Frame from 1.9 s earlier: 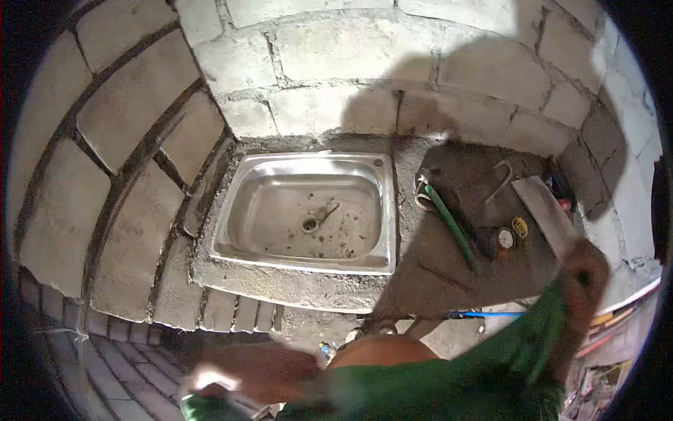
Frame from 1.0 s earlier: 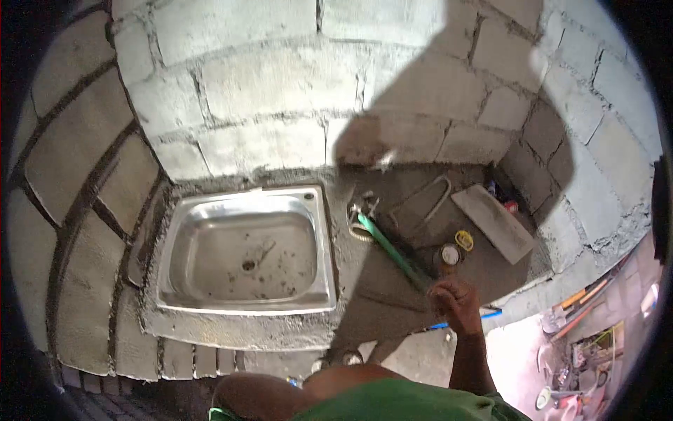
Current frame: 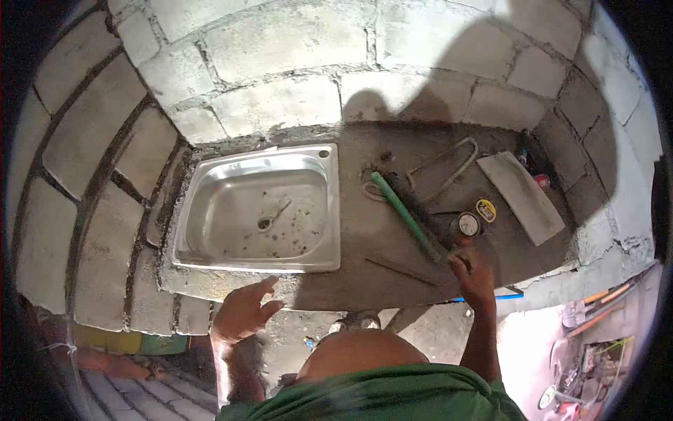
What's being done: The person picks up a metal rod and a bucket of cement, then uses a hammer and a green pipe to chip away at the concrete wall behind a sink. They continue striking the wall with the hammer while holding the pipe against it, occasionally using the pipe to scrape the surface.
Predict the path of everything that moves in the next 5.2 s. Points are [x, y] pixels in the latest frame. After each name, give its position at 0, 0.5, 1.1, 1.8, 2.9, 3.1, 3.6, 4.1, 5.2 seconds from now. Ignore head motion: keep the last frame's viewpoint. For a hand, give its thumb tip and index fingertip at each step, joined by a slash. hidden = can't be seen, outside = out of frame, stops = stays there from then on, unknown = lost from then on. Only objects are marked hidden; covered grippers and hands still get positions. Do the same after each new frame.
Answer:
green plastic pipe: [406, 217] [406, 209] [308, 206] [186, 181] [220, 146] [223, 146] stops
claw hammer with dark handle: [416, 208] [405, 193] [313, 164] [339, 186] [259, 121] [260, 124] [258, 105] [244, 107] [270, 101]
left hand: [283, 304]/[274, 279] [326, 302]/[326, 276] [267, 189]/[294, 184] [184, 182]/[190, 185] [218, 142]/[214, 143] [222, 143]/[218, 143] stops
right hand: [449, 260]/[452, 255] [412, 223]/[414, 198] [285, 228]/[292, 209] [317, 216]/[319, 221] [228, 144]/[246, 136] [236, 139]/[254, 128] [228, 121]/[246, 116] [214, 122]/[234, 116] [233, 120]/[256, 118]

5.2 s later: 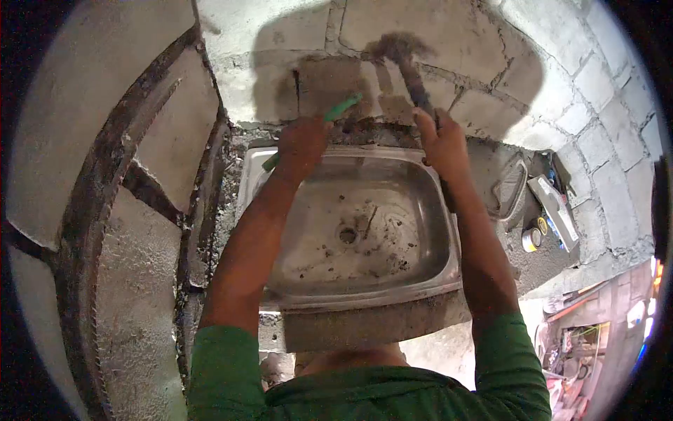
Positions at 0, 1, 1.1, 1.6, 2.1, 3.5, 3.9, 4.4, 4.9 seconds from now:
green plastic pipe: [310, 128] [312, 130] [312, 129] [319, 131] [301, 134] [406, 364] [392, 364] [428, 371] [361, 165]
claw hammer with dark handle: [420, 97] [423, 93] [450, 85] [418, 107] [448, 151] [494, 227] stops
left hand: [331, 126]/[315, 126] [331, 128]/[317, 123] [332, 127]/[316, 120] [335, 132]/[325, 130] [310, 139]/[305, 133] [397, 378]/[393, 367] [391, 374]/[387, 364] [437, 376]/[427, 359] [375, 159]/[361, 174]
right hand: [415, 114]/[429, 119] [415, 115]/[425, 116] [423, 113]/[428, 113] [415, 125]/[427, 132] [452, 171]/[457, 172] [455, 356]/[454, 354] [459, 361]/[458, 359] [503, 349]/[497, 351] [518, 250]/[522, 239]

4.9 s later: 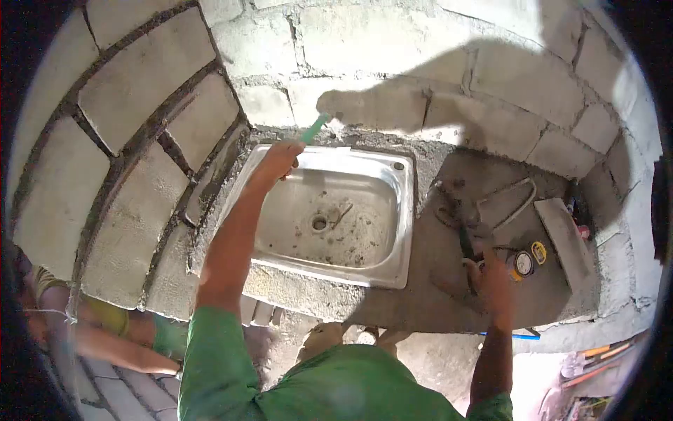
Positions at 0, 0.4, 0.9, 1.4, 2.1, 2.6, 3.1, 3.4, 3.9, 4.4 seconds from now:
green plastic pipe: [292, 149] [295, 132] [284, 136] [290, 135] [294, 138] [303, 141] [289, 128] [297, 139] [298, 141] [299, 132]
claw hammer with dark handle: [465, 236] [465, 225] [423, 147] [368, 123] [373, 119] [365, 123] [383, 111] [386, 114] [365, 106] [371, 104]
left hand: [301, 144]/[297, 157] [307, 127]/[297, 136] [296, 131]/[296, 127] [303, 131]/[300, 127] [308, 131]/[300, 133] [316, 141]/[308, 140] [304, 121]/[297, 129] [308, 134]/[301, 138] [308, 134]/[301, 137] [312, 125]/[306, 127]
right hand: [474, 263]/[484, 252] [458, 241]/[469, 224] [403, 167]/[407, 170] [367, 132]/[378, 134] [373, 124]/[385, 125] [362, 131]/[379, 133] [372, 123]/[383, 128] [373, 123]/[383, 128] [351, 122]/[365, 120] [353, 114]/[367, 116]

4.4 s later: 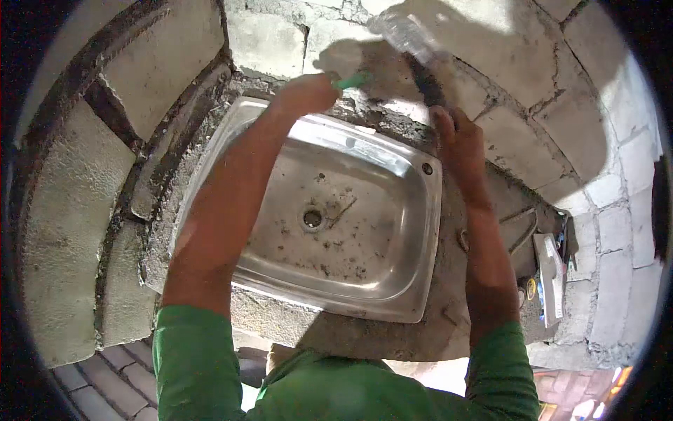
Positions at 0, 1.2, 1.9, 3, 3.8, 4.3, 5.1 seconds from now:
green plastic pipe: [314, 95] [301, 108] [299, 112] [307, 110] [322, 131] [294, 98] [300, 100]
claw hammer with dark handle: [430, 89] [436, 119] [402, 108] [396, 103] [417, 118] [426, 116] [386, 93]
left hand: [339, 92]/[326, 90] [325, 102]/[307, 108] [322, 106]/[307, 108] [325, 105]/[310, 108] [329, 128]/[331, 122] [317, 97]/[307, 95] [316, 93]/[311, 87]
right hand: [433, 111]/[439, 114] [444, 145]/[444, 154] [413, 133]/[421, 131] [404, 123]/[419, 127] [429, 144]/[441, 143] [433, 145]/[438, 151] [400, 103]/[415, 109]

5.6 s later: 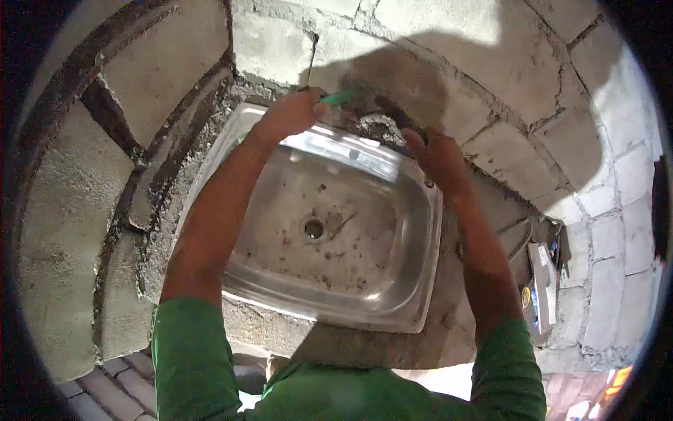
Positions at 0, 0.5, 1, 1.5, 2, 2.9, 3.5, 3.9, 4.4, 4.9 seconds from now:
green plastic pipe: [304, 109] [305, 109] [310, 119] [324, 143] [360, 151] [331, 146] [311, 133] [370, 158] [353, 161] [350, 161]
claw hammer with dark handle: [396, 116] [401, 102] [400, 129] [481, 186] [496, 274] [477, 303] [474, 301] [498, 221] [403, 113] [341, 125]
left hand: [327, 106]/[317, 101] [323, 111]/[312, 110] [329, 119]/[317, 118] [342, 129]/[330, 126] [372, 151]/[364, 140] [341, 147]/[324, 140] [330, 135]/[319, 138] [364, 138]/[370, 147] [348, 144]/[354, 152] [351, 144]/[352, 155]
right hand: [411, 137]/[423, 140] [414, 126]/[426, 132] [414, 139]/[426, 138] [484, 205]/[481, 207] [489, 298]/[479, 308] [481, 326]/[478, 330] [482, 323]/[479, 325] [505, 256]/[506, 251] [435, 139]/[454, 143] [369, 142]/[398, 128]

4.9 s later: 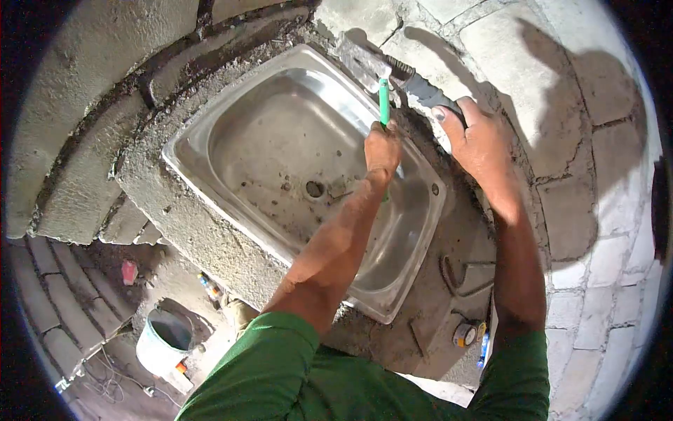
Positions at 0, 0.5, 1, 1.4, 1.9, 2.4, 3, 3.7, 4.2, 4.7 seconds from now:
green plastic pipe: [384, 137] [386, 139] [386, 135] [385, 133] [375, 123] [374, 119] [376, 118] [373, 122] [369, 111] [377, 122]
claw hammer with dark handle: [419, 89] [420, 91] [461, 97] [447, 81] [437, 73] [457, 57] [470, 77] [434, 110] [487, 149] [496, 189]
left hand: [393, 122]/[386, 132] [392, 125]/[389, 134] [396, 123]/[386, 133] [393, 122]/[383, 128] [385, 113]/[375, 119] [388, 113]/[376, 115] [389, 111]/[377, 115] [387, 116]/[374, 121] [390, 113]/[378, 120] [403, 122]/[393, 129]
right hand: [439, 111]/[459, 115] [439, 109]/[456, 118] [466, 118]/[477, 125] [461, 107]/[474, 116] [451, 94]/[464, 102] [459, 85]/[471, 93] [471, 96]/[475, 105] [450, 121]/[462, 126] [494, 172]/[496, 180] [497, 217]/[496, 219]

